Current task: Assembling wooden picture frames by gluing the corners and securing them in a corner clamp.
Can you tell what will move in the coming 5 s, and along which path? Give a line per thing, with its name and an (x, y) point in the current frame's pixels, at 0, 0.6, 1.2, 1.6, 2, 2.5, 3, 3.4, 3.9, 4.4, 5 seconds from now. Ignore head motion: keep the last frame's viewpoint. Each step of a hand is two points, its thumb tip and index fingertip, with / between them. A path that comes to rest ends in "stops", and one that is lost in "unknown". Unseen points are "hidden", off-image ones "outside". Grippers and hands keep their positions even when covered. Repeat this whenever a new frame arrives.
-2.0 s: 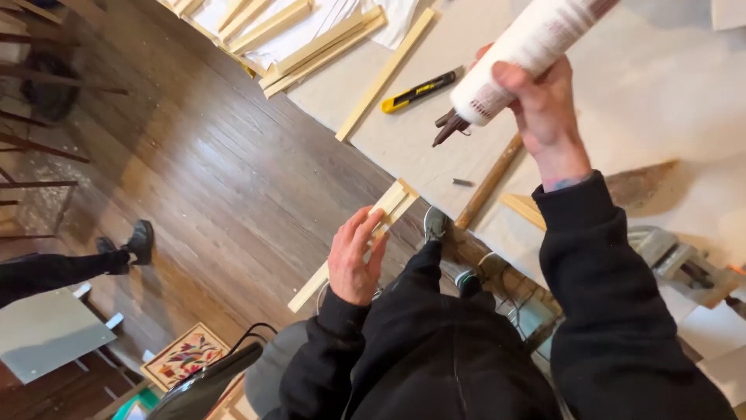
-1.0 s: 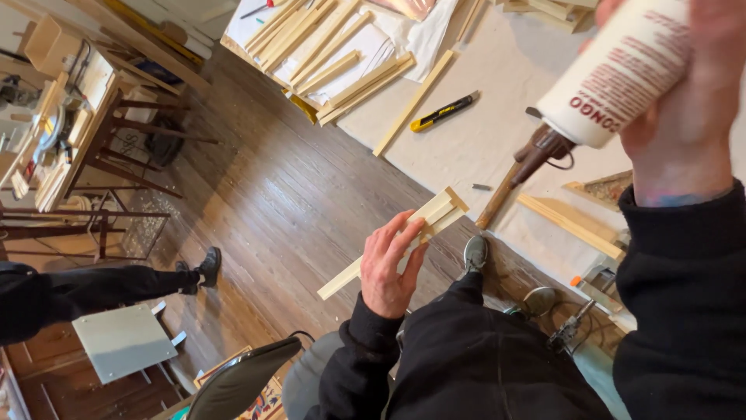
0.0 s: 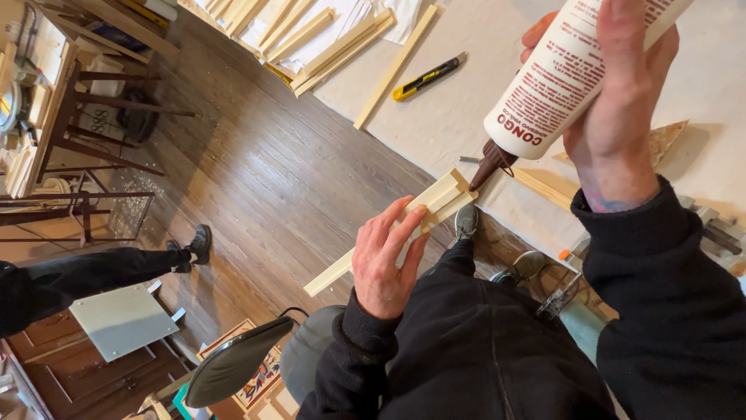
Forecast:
white glue bottle with brown nozzle: (565, 72) (559, 72) (556, 75) (550, 71) (531, 25) (521, 1) outside (503, 21) (503, 21) hidden hidden
long pale wooden frame strip: (382, 236) (379, 236) (380, 234) (380, 233) (383, 228) (360, 223) (365, 224) (382, 214) (436, 240) (445, 252) (446, 259)
short pale wooden frame strip: (436, 217) (432, 211) (432, 210) (435, 210) (438, 206) (409, 200) (411, 204) (429, 212) (487, 258) (494, 274) (494, 279)
left hand: (423, 236)/(419, 206) (420, 233)/(419, 201) (420, 233)/(418, 201) (422, 233)/(421, 201) (423, 227)/(422, 196) (400, 222)/(394, 191) (405, 225)/(398, 192) (418, 230)/(421, 196) (467, 271)/(485, 240) (474, 286)/(494, 254) (470, 291)/(492, 258)
right hand: (623, 36)/(567, 34) (609, 37)/(563, 26) (608, 41)/(568, 24) (608, 32)/(564, 20) unknown

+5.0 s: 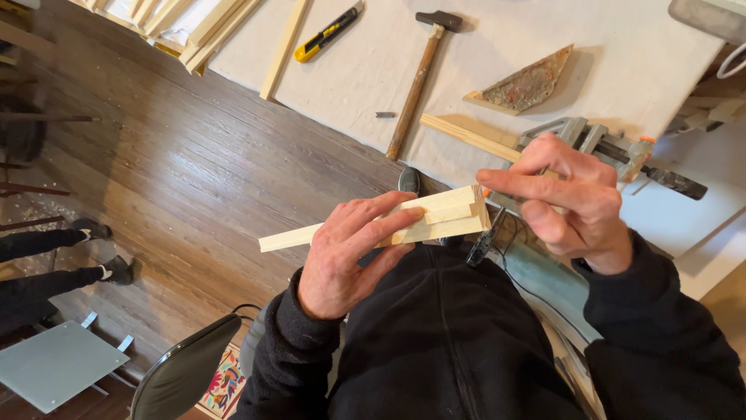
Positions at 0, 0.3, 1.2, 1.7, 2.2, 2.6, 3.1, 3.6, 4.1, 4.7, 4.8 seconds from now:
long pale wooden frame strip: (371, 222) (368, 224) (365, 223) (368, 219) (365, 222) (364, 221) (356, 217) (360, 215) (368, 213) (377, 205) (388, 201)
short pale wooden frame strip: (424, 232) (423, 235) (421, 235) (420, 232) (418, 233) (419, 227) (414, 216) (418, 215) (424, 215) (422, 219) (433, 220)
left hand: (405, 251)/(415, 210) (406, 252)/(417, 213) (401, 252)/(412, 211) (402, 249)/(412, 209) (402, 249)/(411, 210) (403, 244)/(411, 205) (402, 233)/(407, 196) (404, 233)/(410, 195) (404, 236)/(411, 195) (408, 234)/(416, 196) (413, 231)/(424, 196)
right hand: (526, 201)/(490, 177) (525, 204)/(492, 187) (536, 222)/(493, 195) (542, 247)/(498, 216) (540, 249)/(500, 219) (546, 243)/(501, 203) (514, 252)/(475, 186) (522, 255)/(473, 191) (553, 278)/(488, 208) (632, 242)/(558, 229) (623, 259)/(577, 257)

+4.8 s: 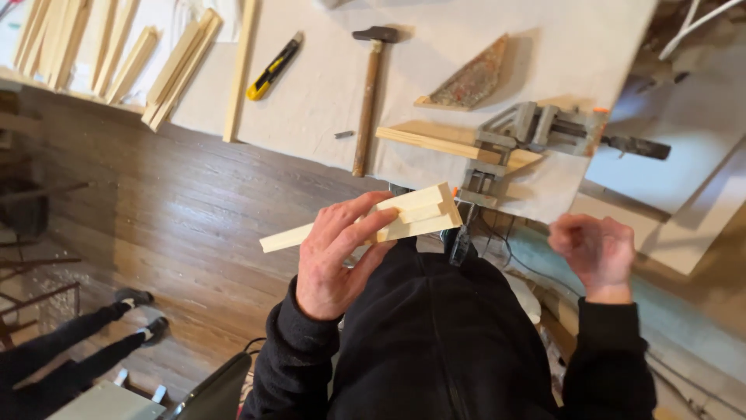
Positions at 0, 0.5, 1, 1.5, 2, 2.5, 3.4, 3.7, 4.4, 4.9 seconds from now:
long pale wooden frame strip: (356, 220) (398, 211) (433, 230) (507, 248) (545, 215) (542, 180) (566, 62) stops
short pale wooden frame strip: (402, 231) (412, 219) (451, 225) (504, 243) (546, 243) (540, 229) (459, 128) stops
mottled triangular block: (472, 79) (472, 79) (472, 79) (472, 79) (472, 79) (472, 79) (472, 79) (472, 79) (511, 68) (536, 98)
left hand: (387, 243)/(387, 210) (415, 230)/(423, 201) (457, 236)/(472, 208) (528, 257)/(563, 232) (578, 267)/(602, 258) (560, 248)/(591, 241) (491, 134)/(484, 125) (478, 111)/(475, 109) (484, 81)/(496, 51) (506, 105)/(527, 76)
right hand: (610, 221)/(566, 227) (538, 224)/(517, 217) (549, 249)/(547, 242) (662, 234)/(646, 264) (637, 197)/(626, 202) (539, 185)/(527, 132) (569, 31)/(585, 11) (565, 34)/(584, 16) (566, 43)/(595, 14) (571, 45)/(601, 12)

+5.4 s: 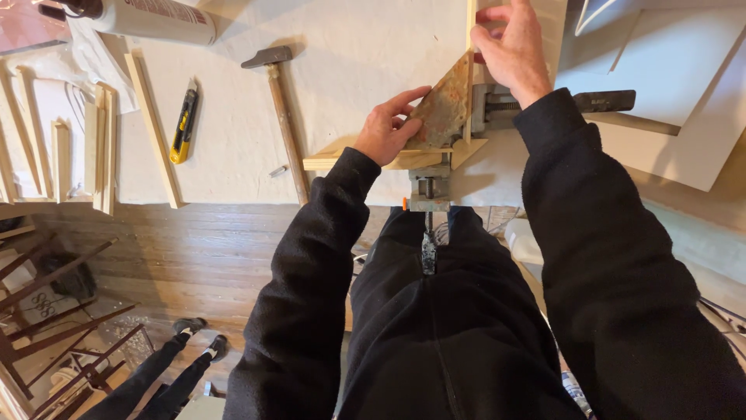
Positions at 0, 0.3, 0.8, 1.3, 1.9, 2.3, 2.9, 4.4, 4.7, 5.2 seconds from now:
short pale wooden frame strip: (390, 152) (390, 152) (387, 154) (387, 154) (396, 155) (396, 153) (403, 149) (406, 160) stops
yellowish mitered wooden strip: (392, 162) (392, 162) (389, 165) (391, 164) (410, 163) (410, 164) (419, 161) (423, 171) stops
mottled triangular block: (444, 111) (445, 113) (435, 122) (432, 125) (426, 123) (434, 111) (437, 107) (442, 115) stops
gray metal corner clamp with black handles: (455, 138) (455, 138) (455, 138) (455, 138) (455, 138) (455, 138) (465, 122) (469, 130) stops
left hand: (415, 124)/(427, 88) (397, 146)/(395, 111) (353, 170)/(371, 146) (356, 171)/(373, 145) (392, 182)/(413, 162) (414, 176)/(430, 158) (437, 176)/(437, 163) (446, 181)/(441, 168) stops
right hand: (476, 29)/outside (471, 41)/(480, 16) (430, 134)/(410, 91) (427, 132)/(409, 98) (421, 130)/(406, 93) (462, 140)/(473, 119) (438, 257)/(439, 249) (444, 257)/(433, 260) (444, 262)/(433, 256) (439, 267)/(435, 254)

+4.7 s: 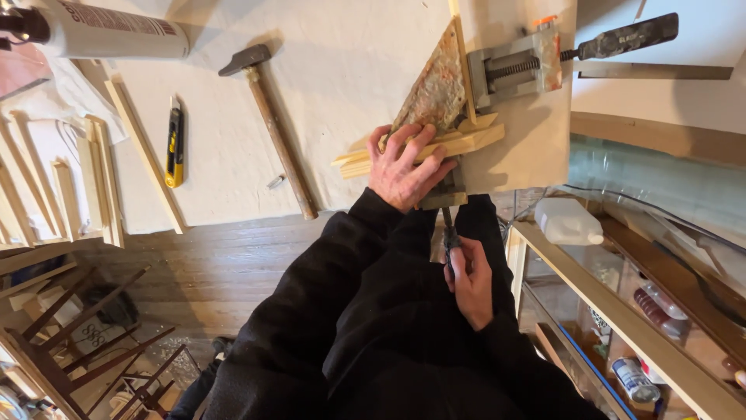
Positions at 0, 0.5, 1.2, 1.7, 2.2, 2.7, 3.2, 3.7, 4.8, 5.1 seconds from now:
long pale wooden frame strip: (458, 39) (458, 39) (458, 39) (449, 19) (459, 7) outside (460, 7) stops
short pale wooden frame strip: (402, 142) (401, 141) (398, 142) (389, 135) (401, 126) (404, 128) (405, 125) (405, 123) (400, 116) (403, 123)
yellowish mitered wooden strip: (423, 152) (422, 149) (418, 151) (404, 144) (415, 135) (418, 139) (420, 136) (419, 136) (415, 131) (417, 137)
mottled triangular block: (435, 87) (438, 83) (432, 87) (426, 78) (438, 69) (439, 75) (445, 72) (444, 71) (441, 66) (442, 72)
left hand: (449, 161)/(440, 147) (449, 160)/(440, 147) (448, 159)/(436, 146) (454, 154)/(455, 112) (461, 144)/(467, 111) stops
right hand: (461, 246)/(448, 241) (455, 252)/(451, 239) (466, 239)/(449, 260) outside outside outside (611, 59)/(604, 31) (619, 55)/(617, 30) (612, 55)/(611, 30) (613, 65)/(607, 29)

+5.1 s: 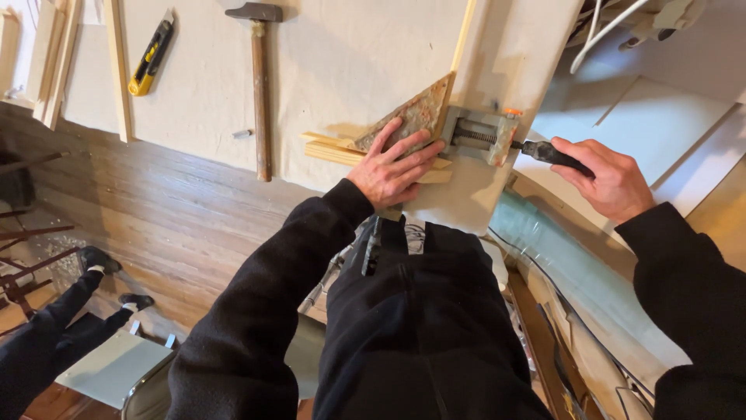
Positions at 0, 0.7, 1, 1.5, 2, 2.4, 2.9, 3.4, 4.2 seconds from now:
short pale wooden frame strip: (369, 146) (368, 143) (365, 140) (363, 146) (388, 160) (380, 161) (372, 164) stops
yellowish mitered wooden strip: (378, 163) (375, 159) (371, 157) (372, 160) (388, 179) (376, 177) (370, 176) (359, 176) (353, 171)
mottled triangular block: (420, 114) (415, 111) (412, 107) (418, 102) (421, 116) (408, 112) (397, 130) stops
left hand: (414, 185)/(428, 161) (414, 181)/(421, 159) (413, 181)/(420, 155) (403, 184)/(419, 159) (417, 193)/(431, 166) (404, 193)/(419, 163) (322, 153)/(339, 145) (319, 155)/(338, 147) (315, 151)/(332, 141)
right hand: (553, 168)/(558, 139) (525, 145)/(544, 136) (526, 149)/(543, 149) (498, 201)/(506, 197) (384, 257)/(369, 266) (368, 226)/(420, 210) (375, 199)/(423, 190) (375, 199)/(408, 189) (374, 196)/(400, 186)

